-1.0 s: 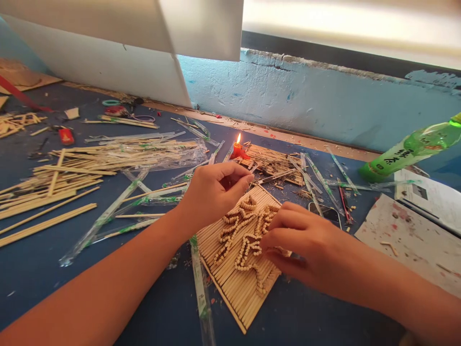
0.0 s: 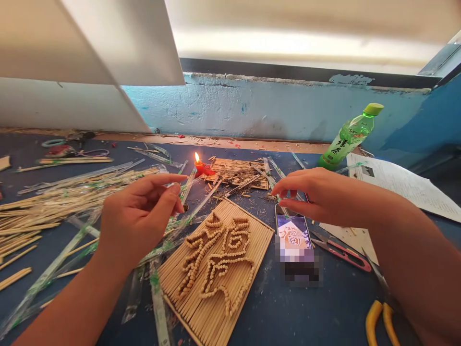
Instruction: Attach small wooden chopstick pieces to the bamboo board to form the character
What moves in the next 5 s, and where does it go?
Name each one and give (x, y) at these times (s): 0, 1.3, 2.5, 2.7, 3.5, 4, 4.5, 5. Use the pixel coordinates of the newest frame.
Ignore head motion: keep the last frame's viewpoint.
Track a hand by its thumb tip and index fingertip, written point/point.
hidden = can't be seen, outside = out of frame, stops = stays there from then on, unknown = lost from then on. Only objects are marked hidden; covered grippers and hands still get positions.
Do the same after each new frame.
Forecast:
bare wooden chopstick: (71, 273) (71, 273) hidden hidden hidden hidden (106, 278) (68, 189)
left hand: (179, 188)/(185, 181) (186, 193)/(190, 209) unknown
right hand: (284, 204)/(275, 201) (340, 208)/(330, 209) (387, 234)/(381, 231) (367, 225)/(359, 222) (326, 187)/(319, 186) (325, 190)/(318, 188) (323, 192)/(316, 188) (322, 194)/(317, 188)

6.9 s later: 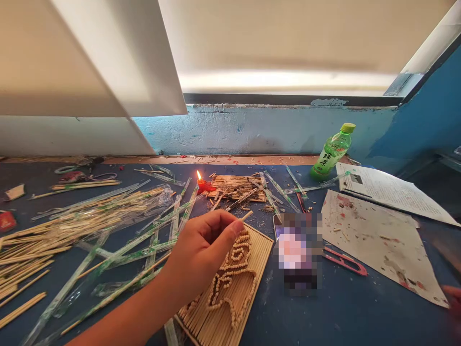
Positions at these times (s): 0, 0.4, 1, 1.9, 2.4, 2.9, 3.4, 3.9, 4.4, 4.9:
bare wooden chopstick: (243, 219) (260, 221) (255, 221) (258, 224) (258, 223) (258, 225) (259, 226) stops
left hand: (247, 224)/(242, 238) (263, 227)/(258, 240) (256, 229)/(260, 238) (259, 233)/(261, 244) (262, 231)/(265, 242) (261, 233)/(261, 252) (254, 238)/(261, 252) (259, 236)/(263, 249) (257, 239)/(261, 251) (253, 242)/(259, 247)

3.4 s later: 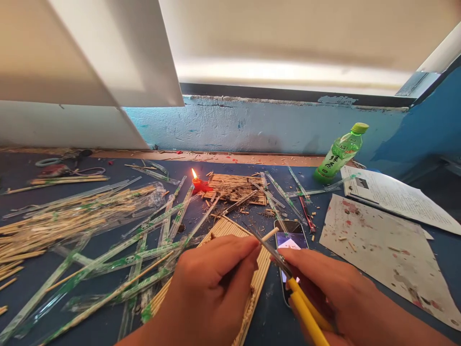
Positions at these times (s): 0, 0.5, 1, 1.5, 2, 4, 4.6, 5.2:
scissors with yellow and red handles: (290, 279) (288, 278) (286, 279) (286, 281) (289, 280) hidden hidden (351, 237)
bare wooden chopstick: (262, 240) (263, 240) (262, 241) (263, 243) (269, 260) (191, 216) (197, 217) (199, 217)
left hand: (256, 256)/(264, 273) (262, 255)/(267, 270) (260, 257)/(264, 272) (255, 260)/(262, 267) (259, 270)/(270, 279) (185, 213)/(190, 211) (193, 222)/(197, 216) (195, 226)/(200, 220)
right hand: (301, 320)/(279, 278) (295, 314)/(275, 269) (295, 312)/(278, 282) (297, 308)/(285, 291) (292, 308)/(285, 294) (194, 171)/(195, 166) (226, 249)/(218, 248) (213, 324)/(208, 331)

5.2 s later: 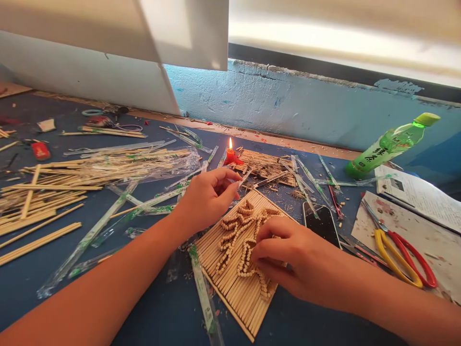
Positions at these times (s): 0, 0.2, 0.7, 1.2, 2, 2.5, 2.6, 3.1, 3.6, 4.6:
bare wooden chopstick: (243, 180) (243, 178) (244, 178) (244, 178) (260, 200) (251, 241) (251, 242) (265, 252) (267, 252) (275, 262)
small cut chopstick piece: (253, 258) (253, 257) (251, 256) (251, 257) (312, 224) (277, 212) (275, 211) (274, 214) (274, 214) (274, 220)
left hand: (241, 186)/(242, 183) (242, 187)/(242, 185) (243, 188)/(243, 185) (243, 188)/(244, 186) (266, 206)/(268, 202) (277, 217)/(276, 215) (276, 215)/(275, 215) (279, 220)/(277, 225) (281, 220)/(280, 225) (279, 223)/(279, 227)
right hand: (261, 266)/(254, 270) (259, 266)/(254, 270) (258, 266)/(252, 268) (258, 266)/(252, 268) (324, 226)/(319, 224) (284, 210)/(278, 210) (281, 211)/(276, 209) (278, 218)/(275, 213) (278, 228)/(274, 207) (279, 232)/(272, 213)

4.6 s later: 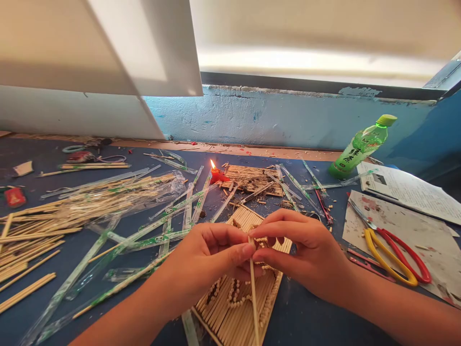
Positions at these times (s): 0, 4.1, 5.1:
scissors with yellow and red handles: (372, 228) (316, 312) (315, 316)
bare wooden chopstick: (254, 293) (275, 311) (275, 311)
small cut chopstick piece: (253, 244) (278, 297) (278, 297)
left hand: (257, 248)/(258, 250) (289, 285)/(282, 277) (289, 285)/(280, 280)
right hand: (258, 257)/(249, 237) (340, 341)/(326, 315) unknown

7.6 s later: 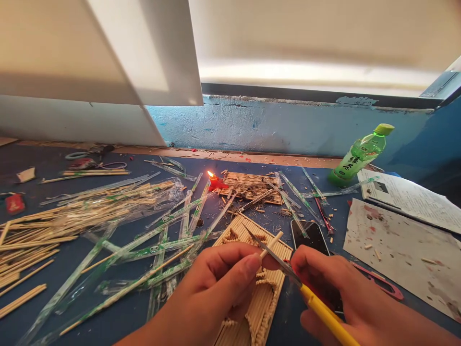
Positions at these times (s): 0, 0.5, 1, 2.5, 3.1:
scissors with yellow and red handles: (301, 285) (300, 287) (300, 288) (295, 293) (329, 237)
bare wooden chopstick: (264, 253) (261, 256) (262, 257) (259, 260) (254, 240)
left hand: (259, 256)/(273, 277) (269, 264)/(279, 280) (272, 269)/(278, 286) (268, 271)/(268, 304) (251, 248)/(255, 266)
right hand: (300, 318)/(298, 305) (298, 323)/(306, 310) (293, 324)/(302, 304) (290, 332)/(298, 305) (324, 269)/(340, 249)

